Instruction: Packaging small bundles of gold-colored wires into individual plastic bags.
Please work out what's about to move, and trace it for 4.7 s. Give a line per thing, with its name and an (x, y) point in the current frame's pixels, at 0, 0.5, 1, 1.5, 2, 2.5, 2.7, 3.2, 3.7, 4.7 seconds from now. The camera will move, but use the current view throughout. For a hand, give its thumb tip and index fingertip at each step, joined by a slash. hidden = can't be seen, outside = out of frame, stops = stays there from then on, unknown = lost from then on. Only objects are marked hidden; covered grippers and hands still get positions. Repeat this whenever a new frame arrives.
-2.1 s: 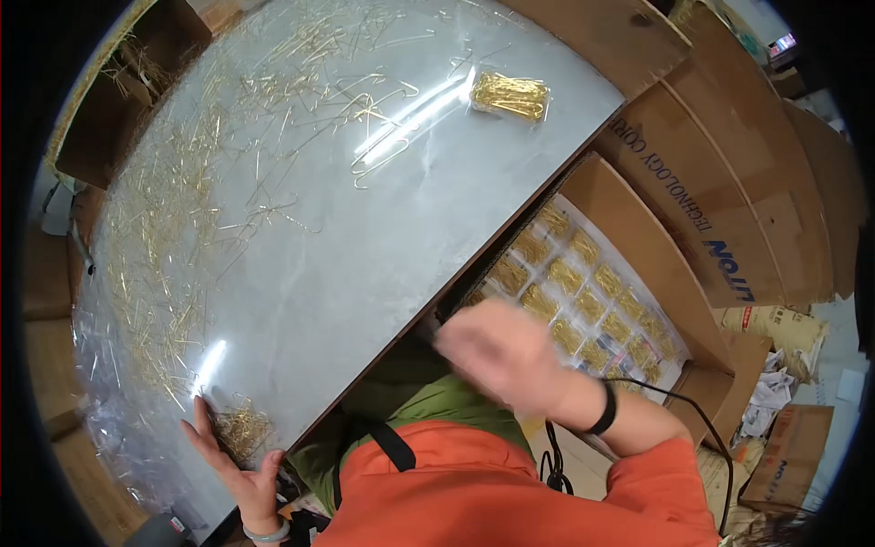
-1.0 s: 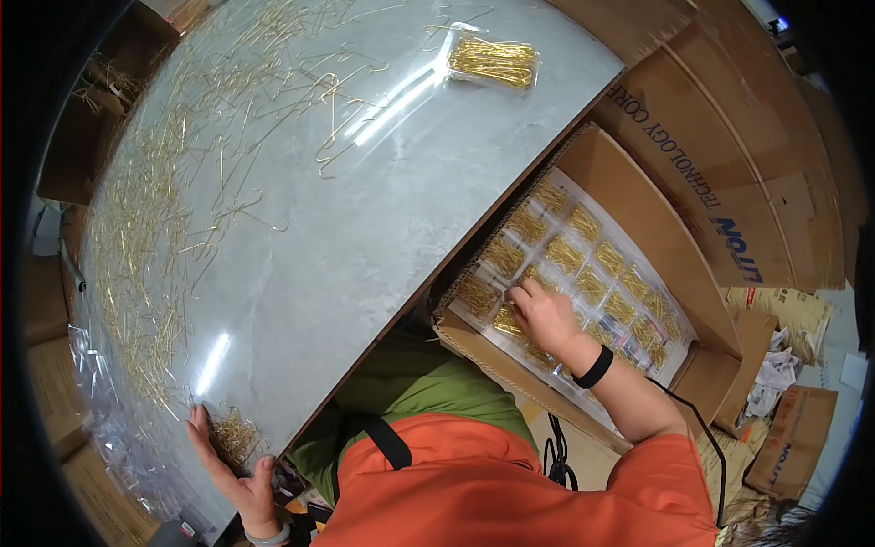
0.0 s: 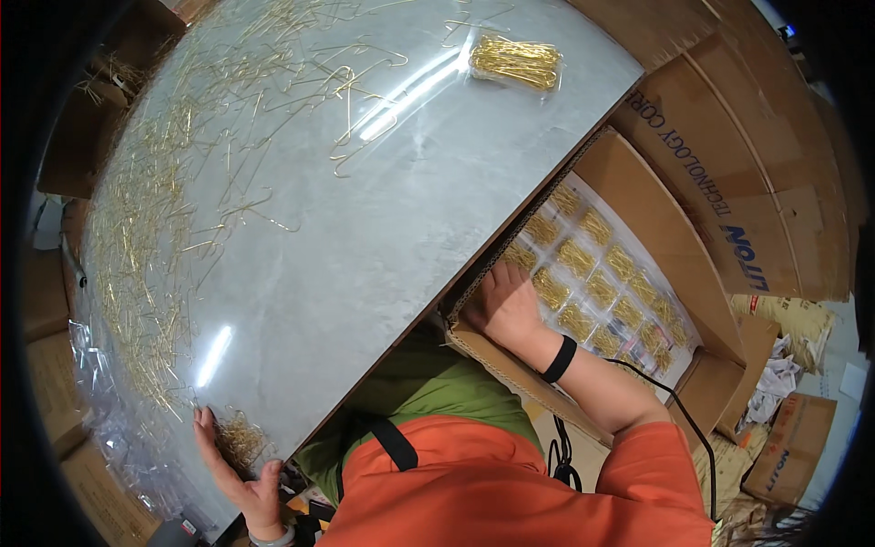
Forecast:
left hand: (279, 460)/(193, 418) (279, 460)/(194, 418) (274, 457)/(196, 416) (257, 446)/(192, 410) (239, 425)/(191, 396) (257, 430)/(202, 401) (261, 435)/(204, 407) (259, 439)/(203, 410) (263, 441)/(205, 411) (270, 443)/(207, 410)
right hand: (472, 309)/(481, 276) (492, 311)/(487, 285) (494, 311)/(488, 294) (678, 293)/(679, 279) (723, 349)/(724, 338) (566, 290)/(563, 254) (518, 285)/(528, 233) (505, 282)/(530, 230) (510, 277)/(527, 230) (522, 254)/(542, 214)

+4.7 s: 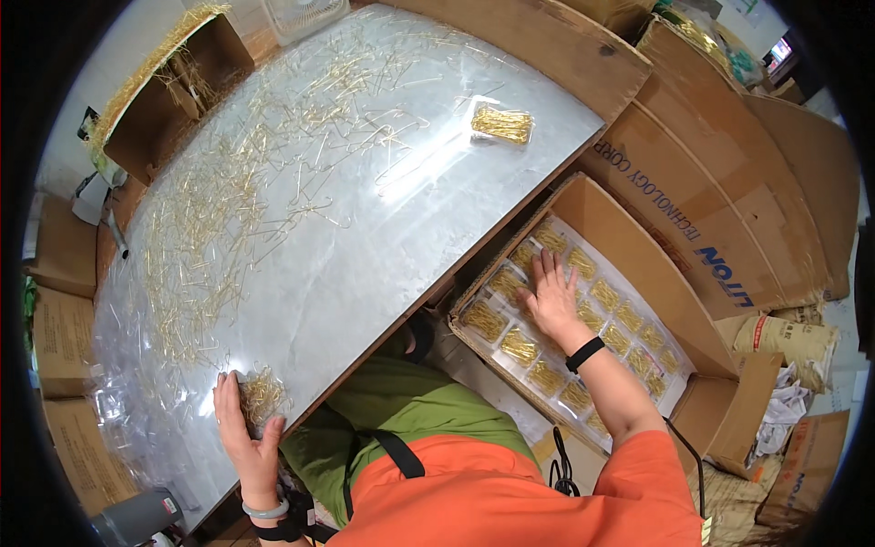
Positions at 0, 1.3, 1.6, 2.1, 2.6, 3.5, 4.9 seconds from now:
bundle of gold wires: (261, 397) (268, 401) (270, 404) (257, 400) (257, 400) (257, 401) (282, 340)
left hand: (281, 416)/(230, 376) (297, 414)/(258, 374) (299, 410)/(252, 371) (275, 407)/(242, 371) (236, 408)/(205, 375) (286, 415)/(244, 376) (290, 358)/(265, 337)
right hand: (519, 291)/(537, 257) (339, 406)/(303, 373) (311, 401)/(289, 385) (274, 412)/(253, 383) (263, 445)/(228, 381) (297, 391)/(258, 370) (309, 341)/(271, 319)

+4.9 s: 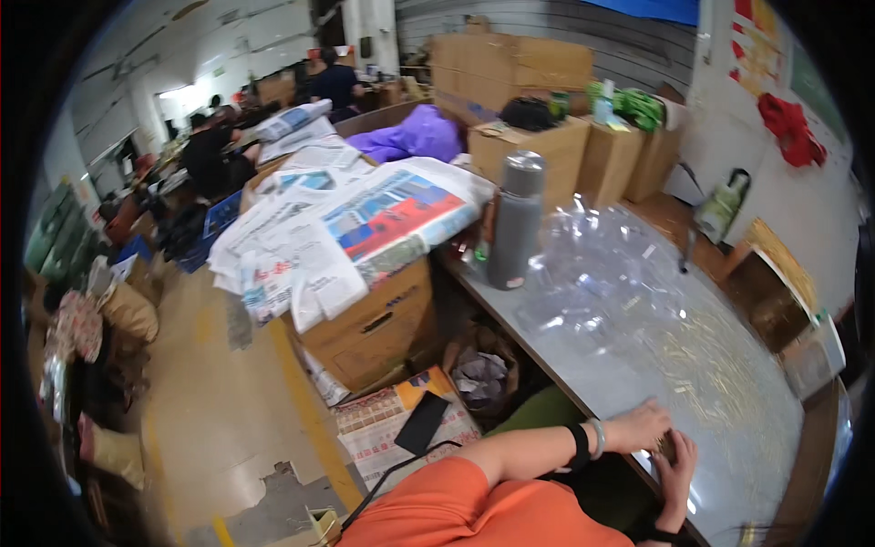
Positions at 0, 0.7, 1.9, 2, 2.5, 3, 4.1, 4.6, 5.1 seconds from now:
bundle of gold wires: (666, 446) (649, 444) (642, 437) (637, 437) (641, 438) (647, 437) (647, 442) stops
clear plastic package: hidden hidden hidden hidden hidden hidden hidden (565, 332) (588, 464)
left hand: (647, 447)/(659, 427) (631, 452)/(657, 423) (621, 433)/(653, 411) (619, 433)/(650, 417) (621, 440)/(647, 426) (622, 439)/(652, 420) (607, 408)/(608, 402) (575, 339)/(565, 349) (575, 437)/(571, 443)
right hand: (654, 458)/(670, 432) (652, 467)/(679, 446) (634, 457)/(666, 431) (640, 466)/(666, 445) (643, 459)/(651, 456) (638, 449)/(662, 429) (652, 459)/(662, 442) stops

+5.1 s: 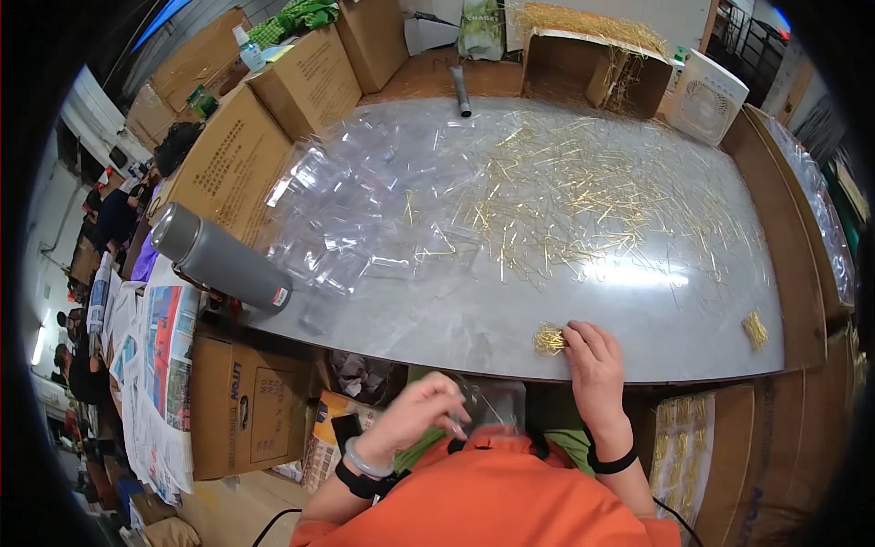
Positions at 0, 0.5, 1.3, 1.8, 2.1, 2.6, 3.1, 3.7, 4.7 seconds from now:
bundle of gold wires: (550, 339) (494, 404) (496, 325) (529, 333) (538, 335) (538, 328) (549, 330) (545, 331) (511, 335)
clear plastic package: (492, 408) (492, 410) (493, 324) (527, 335) (536, 338) (537, 332) (549, 332) (544, 335) (511, 336)
left hand: (454, 392)/(456, 399) (479, 387)/(487, 394) (471, 316)/(464, 274) (515, 355)/(497, 297) (532, 358)/(506, 295) (536, 367)/(517, 305) (545, 373)/(540, 323) (543, 369)/(538, 323) (513, 366)/(509, 328)
right hand: (571, 349)/(569, 331) (522, 414)/(514, 391) (503, 330)/(508, 321) (528, 359)/(547, 325) (519, 351)/(558, 305) (531, 353)/(565, 298) (567, 359)/(575, 341) (567, 346)/(570, 332) (581, 326)/(581, 299)

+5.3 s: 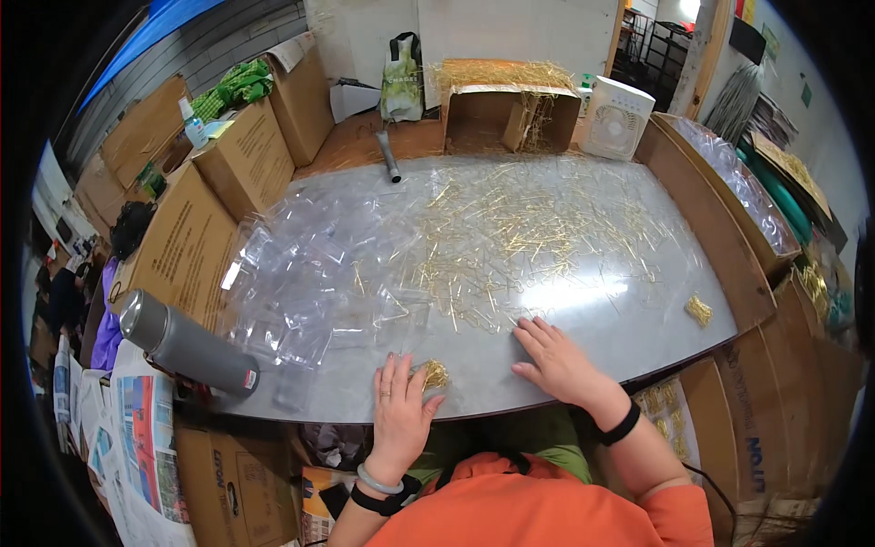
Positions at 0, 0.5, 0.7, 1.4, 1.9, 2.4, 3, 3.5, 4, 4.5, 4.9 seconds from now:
bundle of gold wires: hidden hidden hidden (536, 321) (529, 340) (514, 357) (522, 373) (518, 374) (520, 369) (513, 379) (498, 376)
left hand: (439, 398)/(422, 370) (492, 421)/(489, 396) (495, 417)/(488, 382) (495, 405)/(502, 378) (504, 394)/(500, 354) (503, 397)/(487, 355) (519, 394)/(516, 344) (514, 389)/(513, 352) (514, 391)/(514, 356) (515, 403)/(509, 345) (486, 400)/(472, 361)
right hand: (515, 366)/(520, 326) (482, 340)/(475, 301) (513, 377)/(505, 332) (520, 367)/(519, 337) (531, 368)/(530, 336) (531, 379)/(522, 349) (542, 375)/(538, 355) (536, 384)/(528, 354) (539, 382)/(536, 329) (528, 393)/(523, 357) (521, 393)/(512, 371)

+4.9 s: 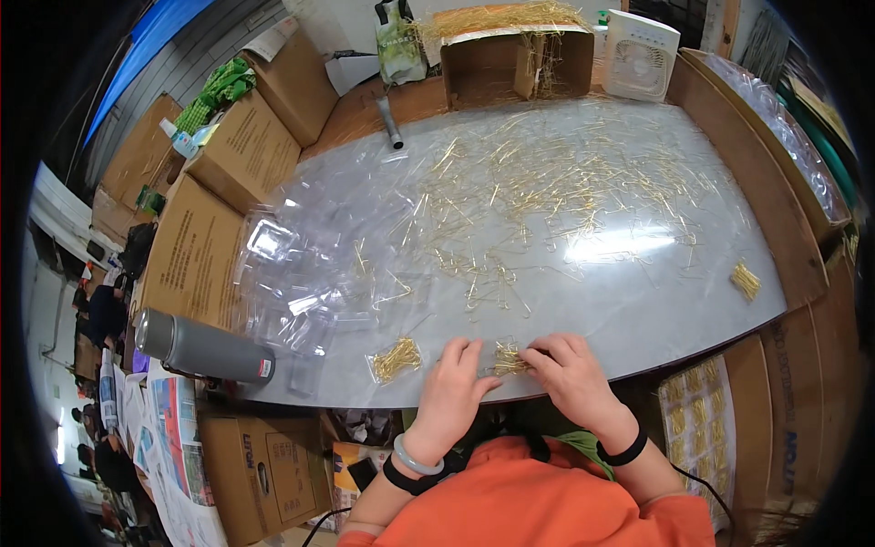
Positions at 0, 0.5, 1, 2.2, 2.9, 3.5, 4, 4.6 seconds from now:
bundle of gold wires: (510, 358) (523, 357) (520, 359) hidden (512, 361) (506, 364) (516, 363) (529, 361)
left hand: (497, 383)/(482, 341) (513, 382)/(512, 335) (512, 372)/(513, 334) (511, 374)/(510, 328) (496, 378)/(496, 329) (495, 376)/(495, 339) (496, 386)/(507, 336) (511, 377)/(513, 341)
right hand: (536, 376)/(524, 354) (550, 365)/(539, 339) (532, 379)/(524, 330) (521, 380)/(511, 344) (524, 375)/(520, 333) (523, 377)/(509, 344) (536, 370)/(519, 339) (541, 378)/(532, 338)

